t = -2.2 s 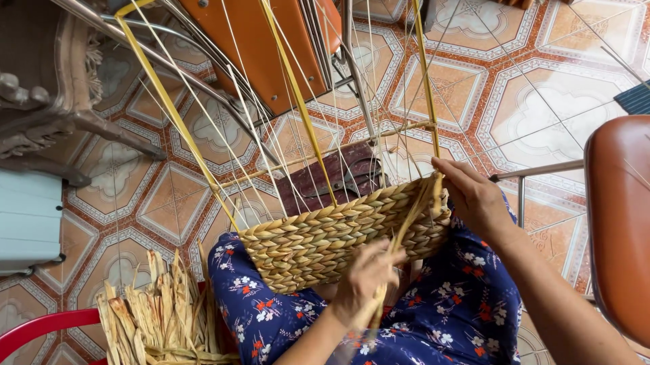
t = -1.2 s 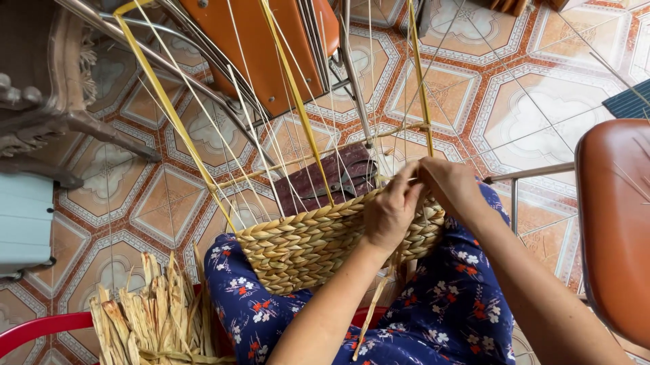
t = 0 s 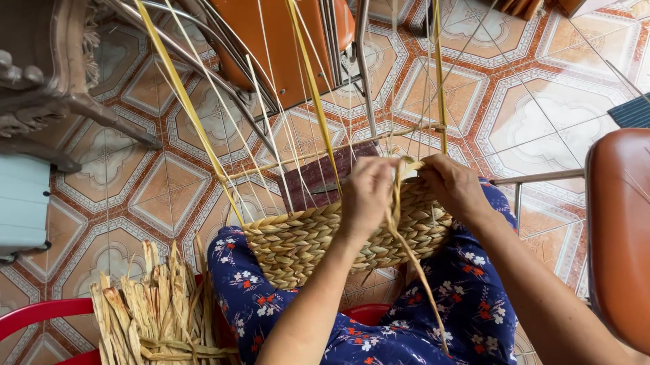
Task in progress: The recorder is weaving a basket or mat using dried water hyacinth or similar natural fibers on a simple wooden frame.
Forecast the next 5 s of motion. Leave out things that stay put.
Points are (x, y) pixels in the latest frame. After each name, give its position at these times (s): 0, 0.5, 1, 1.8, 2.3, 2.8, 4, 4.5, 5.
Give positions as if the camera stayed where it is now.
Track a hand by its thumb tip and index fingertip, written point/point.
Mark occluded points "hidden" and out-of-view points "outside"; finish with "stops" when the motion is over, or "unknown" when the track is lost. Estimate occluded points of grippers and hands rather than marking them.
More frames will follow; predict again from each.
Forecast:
woven basket on frame: (330, 237) (336, 234) (334, 236) (338, 232) (336, 235) (340, 234) (347, 223) (346, 222) (354, 223)
dried water hyacinth strand: (406, 248) (425, 206) (344, 188) hidden hidden hidden (375, 212) (374, 215) (379, 216)
left hand: (388, 166)/(398, 167) (426, 169)/(424, 168) (408, 181)/(389, 151) (401, 184)/(401, 185) (415, 180)/(402, 178) (413, 185)/(413, 180) (272, 288)/(280, 277) (204, 305)/(219, 295) outside
right hand: (423, 171)/(425, 167) (430, 174)/(431, 161) (421, 179)/(412, 171) (425, 181)/(416, 165) (416, 175)/(413, 167) (411, 179)/(408, 172) (403, 160)/(405, 159) (402, 162)/(403, 160) (406, 164)/(410, 160)

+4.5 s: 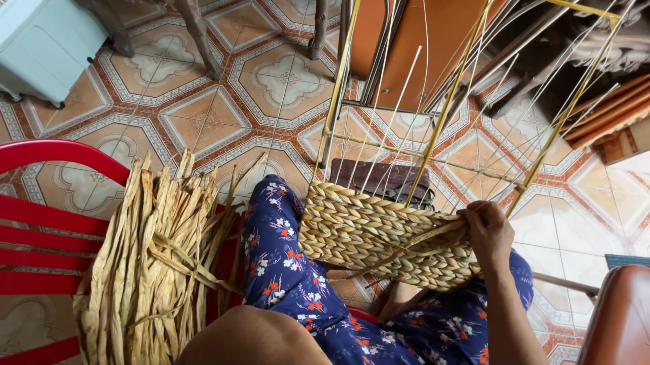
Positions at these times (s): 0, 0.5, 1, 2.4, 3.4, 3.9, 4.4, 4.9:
woven basket on frame: (386, 235) (390, 240) (400, 245) (395, 251) (387, 249) (390, 245) (397, 248) (383, 250)
dried water hyacinth strand: (416, 241) (416, 244) (417, 246) (422, 251) (444, 253) hidden hidden hidden
dried water hyacinth strand: hidden hidden outside outside (290, 246) (297, 242) (300, 239) (299, 257)
left hand: (287, 236)/(298, 234) (353, 353)/(383, 336) (198, 181)/(202, 175) outside (459, 235)/(457, 230) (459, 243)/(455, 227) (444, 229)/(440, 224) (442, 221)/(442, 210)
right hand: (469, 210)/(470, 209) (467, 214)/(472, 213) (471, 213)/(474, 215) (475, 220)/(478, 221) (478, 256)/(479, 251) (482, 221)/(482, 222) (464, 238)/(467, 221) (458, 225)/(462, 222)

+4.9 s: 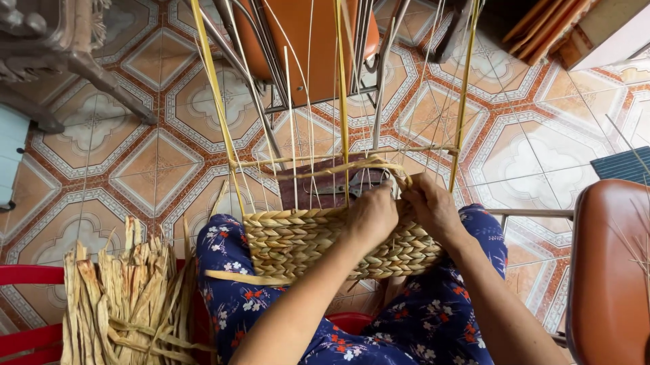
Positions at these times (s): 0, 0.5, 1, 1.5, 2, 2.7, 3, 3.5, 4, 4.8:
dried water hyacinth strand: (259, 279) (308, 239) (311, 188) (306, 191) (314, 193) (357, 214) (297, 177) (287, 208) (287, 224) (411, 164)
left hand: (392, 192)/(391, 180) (386, 197)/(402, 183) (384, 196)/(377, 197) (376, 204)/(375, 206) (382, 196)/(381, 195) (395, 182)/(391, 179) (355, 173)/(375, 161) (342, 215)/(333, 217) (362, 211)/(361, 197) (381, 187)/(379, 195)
right hand: (407, 192)/(410, 187) (413, 190)/(405, 187) (405, 190)/(406, 189) (394, 209)/(390, 192) (399, 194)/(397, 188) (401, 191)/(398, 188) (393, 192)/(390, 189) (392, 189)/(395, 188) (402, 191)/(402, 188) (388, 189)/(385, 188)

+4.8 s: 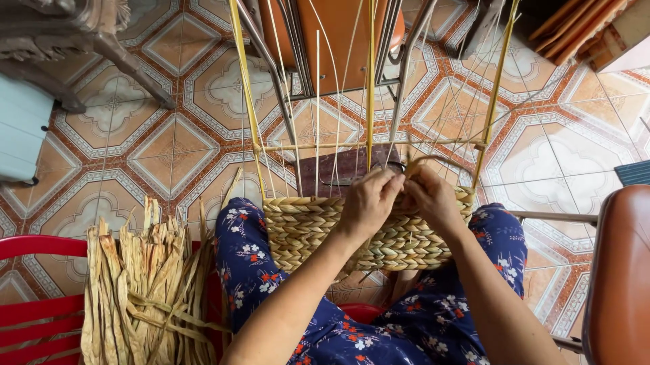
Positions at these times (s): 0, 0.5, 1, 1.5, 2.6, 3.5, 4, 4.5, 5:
dried water hyacinth strand: (432, 159) (315, 209) (368, 207) (366, 196) (299, 185) (302, 176) (301, 189) (273, 228) (350, 203)
left hand: (399, 180)/(397, 188) (367, 196)/(366, 194) (363, 209)/(359, 214) (384, 188)/(387, 193) (369, 217)/(350, 197) (366, 180)/(365, 162) (358, 196)/(363, 195) (354, 236)/(340, 219) (337, 210)/(342, 207)
right hand: (406, 183)/(402, 182) (396, 188)/(399, 185) (387, 206)/(385, 186) (395, 188)/(394, 183) (384, 188)/(386, 184) (383, 183)/(387, 178) (383, 187)/(374, 176) (401, 179)/(392, 172) (370, 205)/(362, 183)

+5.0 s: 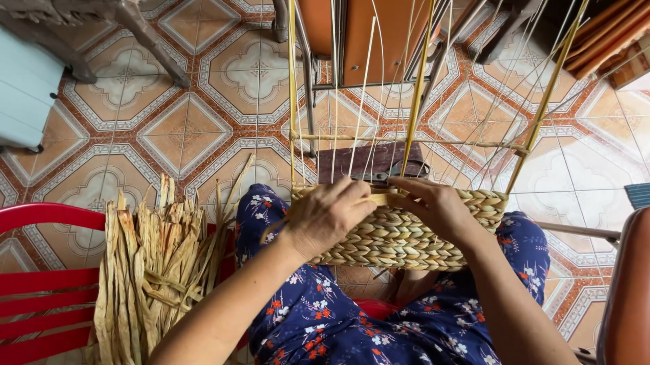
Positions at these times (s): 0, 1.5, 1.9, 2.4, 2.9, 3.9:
woven basket on frame: (396, 229) (393, 225) (394, 226) (398, 224) (402, 223) (409, 223)
dried water hyacinth strand: (378, 200) (284, 191) (260, 226) (285, 236) (288, 240) (307, 221)
left hand: (366, 205)/(371, 203) (374, 202)/(372, 182) (364, 176)/(362, 171) (383, 189)/(383, 188) (359, 188)/(354, 186) (217, 203)/(222, 204)
right hand: (396, 203)/(389, 180) (391, 177)/(390, 168) (375, 191)/(376, 179) (388, 179)/(385, 177) (379, 182)/(382, 180) (432, 191)/(425, 185)

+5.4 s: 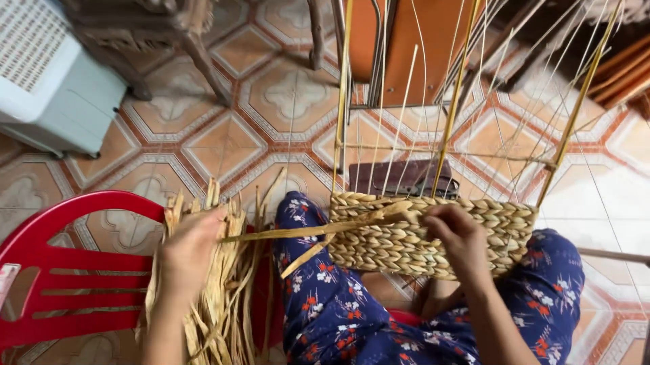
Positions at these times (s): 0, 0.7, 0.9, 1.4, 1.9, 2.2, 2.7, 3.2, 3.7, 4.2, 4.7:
dried water hyacinth strand: (325, 241) (306, 261) (297, 266) (302, 264) (302, 265) (306, 261) (337, 236) (297, 270) (303, 266) (302, 268) hidden
dried water hyacinth strand: (300, 231) (287, 238) (288, 236) (290, 236) (290, 236) (292, 234) (303, 192) (289, 246) (291, 244) (296, 233) (283, 230)
left hand: (221, 229)/(223, 222) (400, 204)/(405, 199) (392, 190)/(397, 186) (407, 206)/(405, 202) (399, 198)/(398, 202) (374, 220)/(372, 206) (316, 205)/(327, 200) (396, 202)/(393, 195) (406, 208)/(400, 206) (403, 208)/(400, 200) (388, 203)/(385, 202)
right hand: (428, 219)/(426, 216) (413, 198)/(415, 195) (419, 208)/(417, 206) (418, 220)/(419, 216) (406, 210)/(406, 208) (413, 190)/(415, 191) (412, 189)/(415, 193) (414, 196)/(417, 197) (423, 216)/(425, 217) (414, 189)/(414, 189) (405, 198)/(402, 191)

